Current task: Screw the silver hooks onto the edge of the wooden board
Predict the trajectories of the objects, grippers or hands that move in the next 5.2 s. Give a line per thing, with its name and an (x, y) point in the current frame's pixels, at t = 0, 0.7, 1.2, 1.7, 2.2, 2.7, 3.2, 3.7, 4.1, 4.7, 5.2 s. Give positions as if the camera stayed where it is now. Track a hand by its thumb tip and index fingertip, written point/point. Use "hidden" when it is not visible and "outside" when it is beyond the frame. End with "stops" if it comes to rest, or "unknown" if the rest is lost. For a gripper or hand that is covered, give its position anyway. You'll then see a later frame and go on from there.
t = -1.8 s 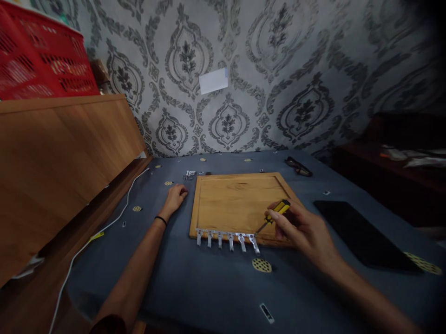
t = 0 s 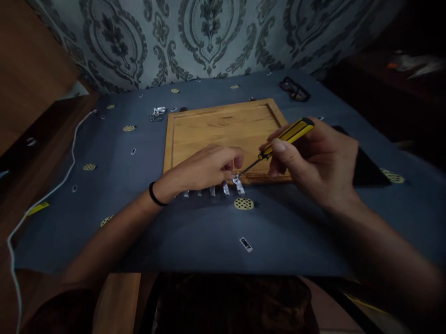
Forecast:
left hand: (228, 172)/(237, 173) (230, 170)/(243, 174) (228, 172)/(249, 166) (230, 173)/(248, 167) (231, 173)/(248, 167) (230, 174)/(243, 171) (240, 170)/(239, 157) (248, 199)/(248, 165) (244, 197)/(245, 163) stops
right hand: (269, 140)/(274, 146) (266, 143)/(271, 146) (262, 146)/(268, 150) (262, 148)/(268, 150) (262, 148)/(267, 150) (263, 148)/(268, 151) (263, 149)/(270, 150) (258, 159)/(269, 156) (260, 161)/(269, 157) (264, 154)/(276, 156) (271, 149)/(277, 151)

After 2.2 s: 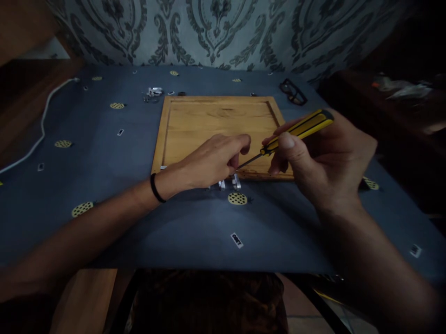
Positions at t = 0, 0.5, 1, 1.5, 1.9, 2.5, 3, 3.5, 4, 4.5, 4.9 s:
yellow and black screwdriver: (283, 140) (283, 140) (284, 139) (287, 142) (289, 141) (292, 140) (295, 139) (300, 140) (297, 141) (310, 136) (308, 132)
left hand: (227, 165)/(246, 160) (226, 166)/(240, 164) (238, 162)/(239, 149) (241, 193)/(246, 158) (237, 191)/(242, 156) (234, 189)/(240, 153) (234, 189)/(239, 154) (233, 189)/(239, 154) (234, 190)/(239, 153) (233, 189)/(240, 157) (233, 188)/(235, 163)
right hand: (274, 134)/(274, 140) (275, 134)/(276, 140) (274, 136)/(278, 140) (266, 146)/(275, 147) (269, 148)/(276, 148) (275, 141)/(283, 147) (287, 134)/(287, 140) (294, 131)/(289, 142) (284, 136)/(285, 144) (291, 140)/(299, 148) (301, 138)/(298, 140)

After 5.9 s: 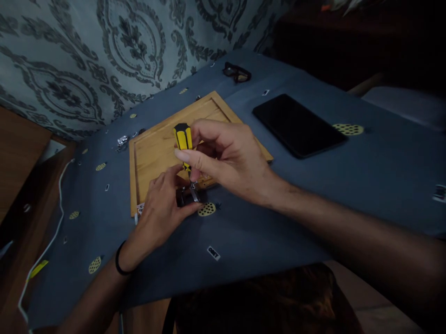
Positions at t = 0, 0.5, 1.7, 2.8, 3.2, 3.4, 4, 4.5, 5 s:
yellow and black screwdriver: (186, 151) (184, 154) (162, 163) (176, 148) (175, 155) (175, 156) (171, 157) (172, 159) (171, 161)
left hand: (199, 200)/(188, 171) (199, 199)/(188, 169) (197, 198)/(188, 178) (200, 199)/(186, 172) (200, 200)/(186, 173) (200, 200)/(186, 172) (199, 200)/(186, 179) (198, 199)/(184, 181) (197, 200)/(185, 176)
right hand: (165, 154)/(197, 161) (164, 160)/(197, 164) (151, 171)/(167, 160) (155, 150)/(188, 152) (159, 158)/(184, 156) (155, 159)/(183, 157) (156, 165)/(171, 158) (155, 167)/(172, 165) (151, 172)/(180, 167)

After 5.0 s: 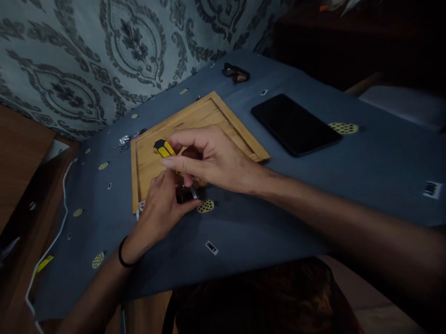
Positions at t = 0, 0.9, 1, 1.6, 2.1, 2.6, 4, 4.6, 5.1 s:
yellow and black screwdriver: (171, 159) (182, 147) (180, 149) (176, 156) (167, 165) (164, 171) (170, 170) (168, 171) (175, 161)
left hand: (196, 197)/(184, 175) (198, 197)/(185, 170) (197, 198)/(184, 170) (197, 197)/(186, 174) (202, 200)/(188, 174) stops
right hand: (152, 169)/(179, 164) (157, 138)/(189, 146) (153, 144)/(185, 150) (150, 158)/(182, 158) (152, 165)/(170, 157) (155, 172)/(169, 161) (159, 166)/(173, 159) (155, 169)/(175, 158) (157, 162)/(185, 148)

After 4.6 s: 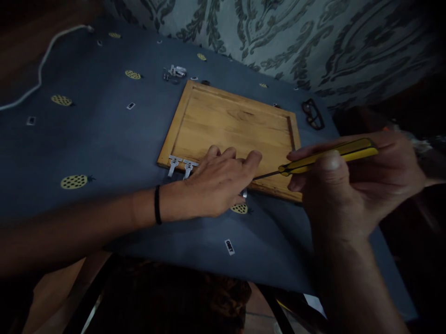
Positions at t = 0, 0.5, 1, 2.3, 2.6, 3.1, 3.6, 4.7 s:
yellow and black screwdriver: (309, 163) (303, 155) (333, 159) (357, 163) (361, 173) (422, 166) (382, 163) (337, 164)
left hand: (241, 196)/(253, 167) (241, 196)/(254, 164) (238, 196)/(254, 165) (239, 194)/(249, 167) (237, 193)/(243, 170) (239, 194)/(251, 162) (240, 195)/(252, 163) (233, 191)/(242, 170)
right hand: (318, 152)/(328, 157) (304, 142)/(314, 149) (345, 139)/(350, 153) (356, 162)/(336, 164) (352, 165)/(355, 175) outside/(387, 172) (400, 154)/(359, 171) (326, 154)/(342, 172)

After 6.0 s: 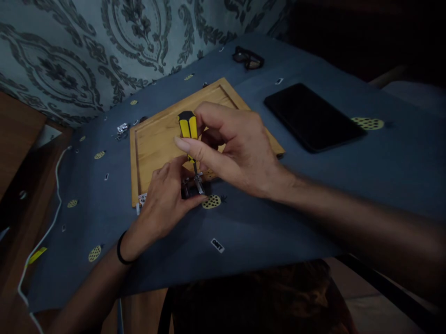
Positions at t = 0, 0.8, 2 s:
yellow and black screwdriver: (190, 140) (186, 150) (193, 134)
left hand: (204, 192)/(193, 160) (204, 191)/(191, 169) (210, 198)/(196, 161)
right hand: (165, 142)/(206, 149) (162, 156)/(200, 159) (173, 139)/(201, 149)

